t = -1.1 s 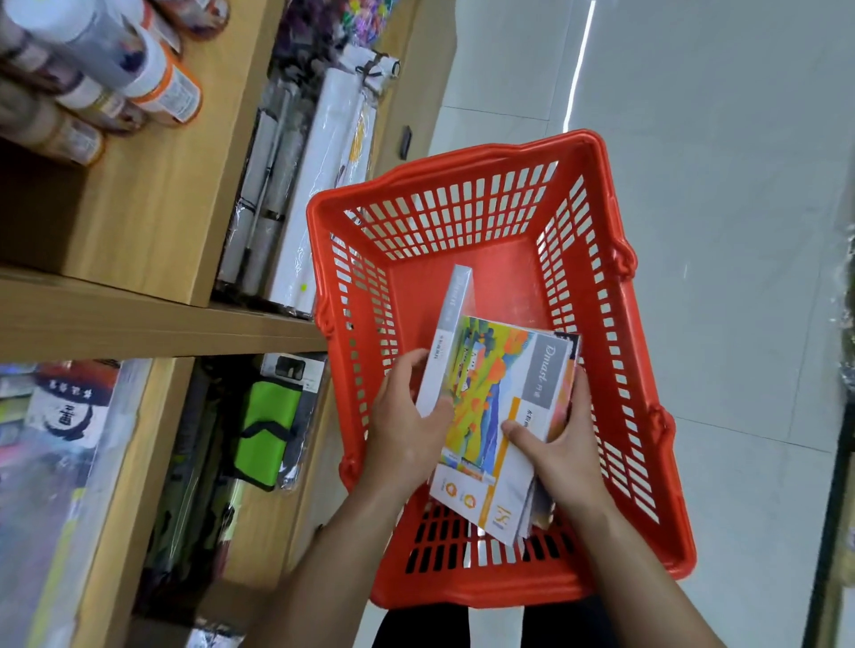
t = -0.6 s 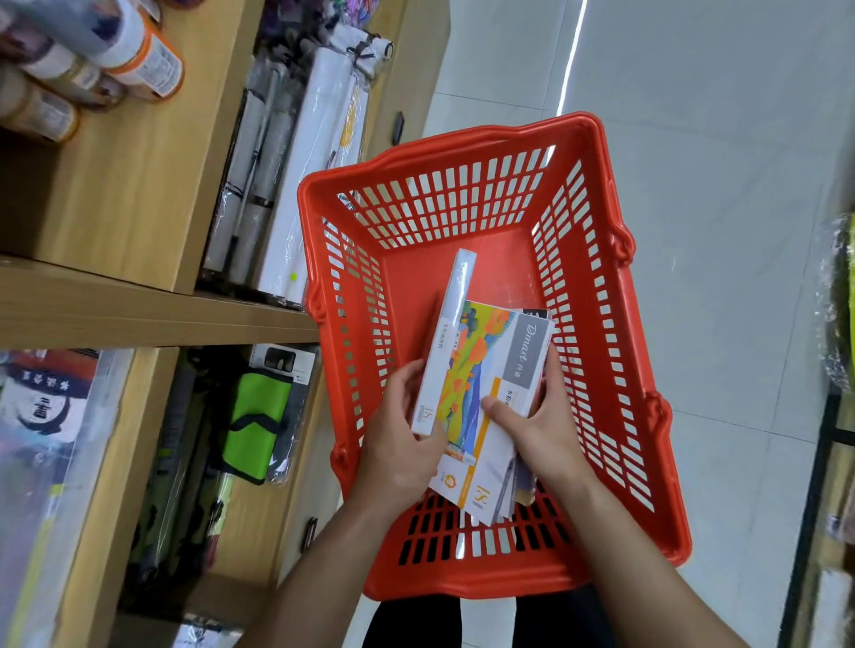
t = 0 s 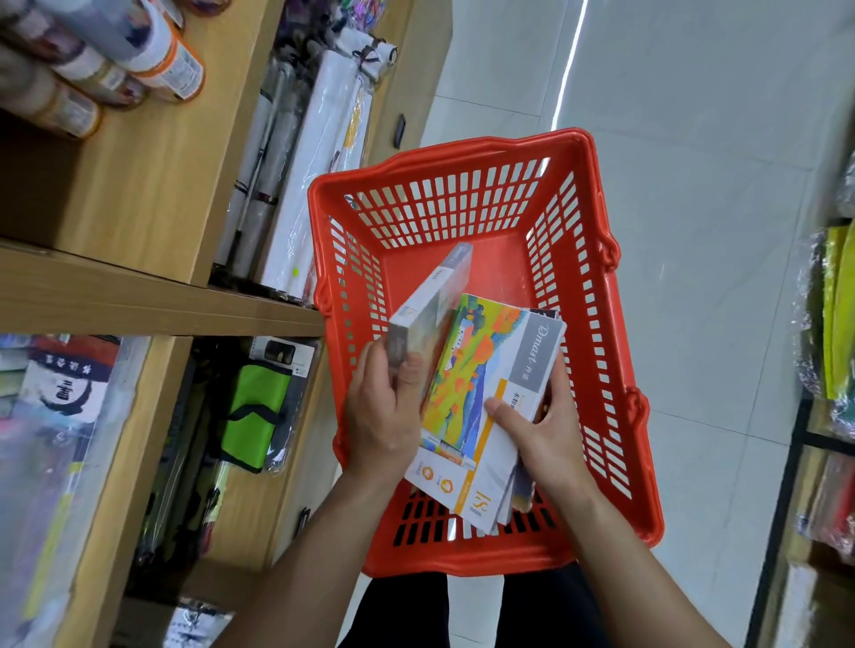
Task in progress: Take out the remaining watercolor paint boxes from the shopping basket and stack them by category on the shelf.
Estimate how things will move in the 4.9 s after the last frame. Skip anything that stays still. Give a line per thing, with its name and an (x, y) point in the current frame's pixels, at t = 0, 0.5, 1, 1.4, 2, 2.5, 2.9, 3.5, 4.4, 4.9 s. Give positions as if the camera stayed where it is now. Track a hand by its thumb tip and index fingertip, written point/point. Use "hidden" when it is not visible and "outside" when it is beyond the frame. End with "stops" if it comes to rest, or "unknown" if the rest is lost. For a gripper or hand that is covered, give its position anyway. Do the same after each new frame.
stack of narrow paint boxes with colorful landscape artwork: (486, 405) (498, 398) (541, 393) outside hidden hidden hidden hidden hidden hidden
left hand: (416, 349)/(411, 348) (449, 368)/(433, 336) (461, 380)/(457, 368) unknown
right hand: (488, 402)/(530, 346) (495, 393)/(528, 335) (552, 392)/(584, 274) unknown

